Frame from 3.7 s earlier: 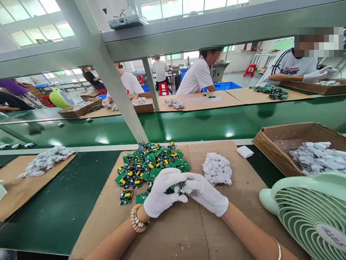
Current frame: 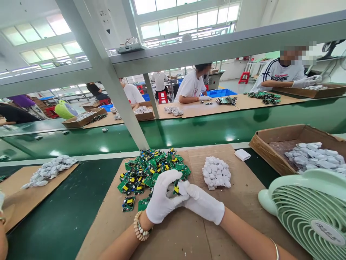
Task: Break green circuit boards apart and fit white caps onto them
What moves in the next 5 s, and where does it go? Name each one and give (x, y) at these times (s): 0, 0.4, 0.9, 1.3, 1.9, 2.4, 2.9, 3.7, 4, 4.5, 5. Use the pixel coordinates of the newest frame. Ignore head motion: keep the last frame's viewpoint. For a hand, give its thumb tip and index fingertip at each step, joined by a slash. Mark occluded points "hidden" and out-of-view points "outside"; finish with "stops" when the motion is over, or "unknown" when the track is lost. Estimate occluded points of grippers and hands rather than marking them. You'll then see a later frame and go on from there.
left hand: (186, 195)/(181, 174) (190, 206)/(182, 172) (188, 207)/(185, 178) (191, 204)/(187, 182) (191, 200)/(185, 178) (189, 197)/(184, 175) (189, 198)/(184, 178) (190, 196)/(185, 179) (189, 197)/(184, 179) stops
right hand: (185, 181)/(182, 193) (184, 182)/(178, 185) (186, 182)/(185, 193) (183, 184)/(187, 193) (184, 182)/(185, 192) (181, 185)/(174, 177) (187, 177)/(173, 176) (182, 183)/(173, 174) (184, 179)/(173, 171) stops

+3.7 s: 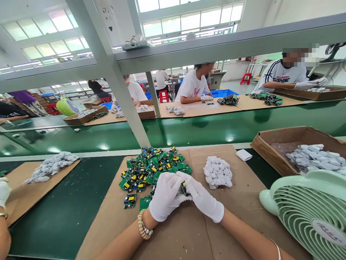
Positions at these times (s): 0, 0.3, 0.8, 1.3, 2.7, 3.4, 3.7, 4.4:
left hand: (192, 194)/(187, 177) (191, 195)/(186, 177) (192, 196)/(187, 176) (190, 196)/(185, 176) (184, 196)/(186, 178) (187, 200)/(187, 181) (189, 207)/(186, 181) (189, 202)/(187, 180)
right hand: (185, 181)/(175, 172) (186, 177)/(176, 170) (188, 177)/(176, 168) (187, 179)/(175, 167) (187, 193)/(179, 169) (188, 191)/(178, 170) (184, 191)/(176, 170) (190, 178)/(177, 167)

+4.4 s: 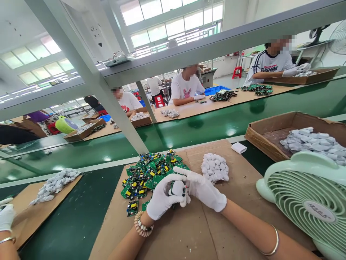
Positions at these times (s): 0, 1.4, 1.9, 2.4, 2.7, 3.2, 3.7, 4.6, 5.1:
left hand: (184, 201)/(182, 180) (187, 203)/(183, 175) (183, 200)/(180, 173) unknown
right hand: (183, 177)/(171, 169) (180, 182)/(176, 188) (181, 182)/(172, 186) (178, 183)/(169, 172) (177, 188)/(172, 170) (183, 183)/(171, 167) (181, 192)/(173, 175) (181, 177)/(173, 167) (183, 176)/(173, 171)

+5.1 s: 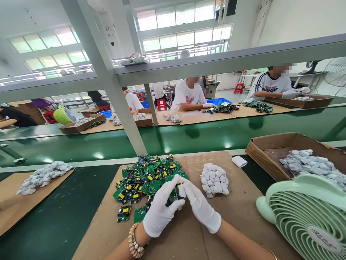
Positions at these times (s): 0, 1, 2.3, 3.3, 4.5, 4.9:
green circuit board: (176, 193) (179, 197) (178, 191) (178, 189) (179, 199) (183, 201)
white plastic cap: (182, 191) hidden (178, 196) (181, 192) (175, 200) (181, 204)
left hand: (181, 199)/(177, 177) (182, 204)/(187, 184) (173, 192)/(186, 187) (179, 200)/(183, 179) (182, 198)/(180, 188) (182, 201)/(183, 192)
right hand: (184, 184)/(174, 178) (183, 191)/(180, 171) (178, 209)/(180, 175) (178, 209)/(179, 170) (183, 186)/(179, 192) (184, 190)/(185, 197)

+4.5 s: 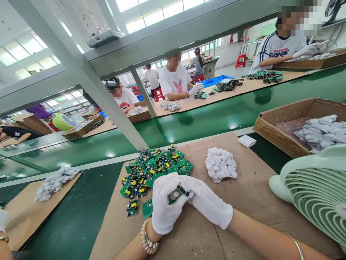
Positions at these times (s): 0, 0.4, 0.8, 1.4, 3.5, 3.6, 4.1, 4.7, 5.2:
green circuit board: (180, 192) (186, 196) (181, 191) (181, 186) (123, 162) stops
white plastic cap: (176, 194) (184, 198) (178, 196) (179, 191) (123, 159) stops
left hand: (186, 189)/(181, 180) (187, 192)/(185, 183) (184, 189)/(181, 177) (185, 187)/(180, 176) (155, 178)/(162, 158) (162, 177)/(166, 158) (166, 181)/(175, 165) (184, 206)/(168, 164) (173, 199)/(180, 165)
right hand: (184, 178)/(182, 184) (186, 181)/(188, 188) (183, 175)/(177, 178) (186, 173)/(173, 173) (169, 175)/(165, 172) (172, 174)/(168, 172) (179, 178)/(178, 180) (179, 194)/(174, 189) unknown

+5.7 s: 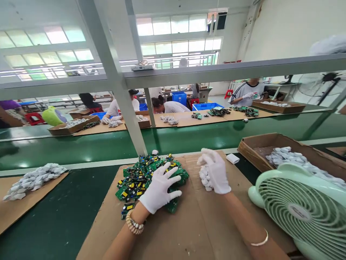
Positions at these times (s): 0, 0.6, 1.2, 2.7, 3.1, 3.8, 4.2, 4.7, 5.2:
green circuit board: hidden hidden (188, 193) (174, 187) (175, 187) (180, 181) (174, 181) (177, 178) (179, 181)
white plastic cap: hidden hidden hidden (200, 167) (208, 165) (196, 174) (183, 185) (186, 184) (188, 186)
left hand: (180, 191)/(182, 178) (181, 189)/(182, 175) (183, 194)/(188, 188) (181, 183)/(178, 188) (181, 184)/(178, 188) (179, 184)/(178, 187) (179, 184)/(177, 178) (182, 182)/(179, 169) (185, 195)/(184, 172)
right hand: (204, 155)/(203, 151) (214, 169)/(212, 166) (212, 172)/(216, 166) (196, 160)/(199, 164) (202, 163)/(204, 166) (196, 166)/(194, 171) (185, 182)/(181, 174) (185, 184)/(182, 181) (183, 190)/(182, 188)

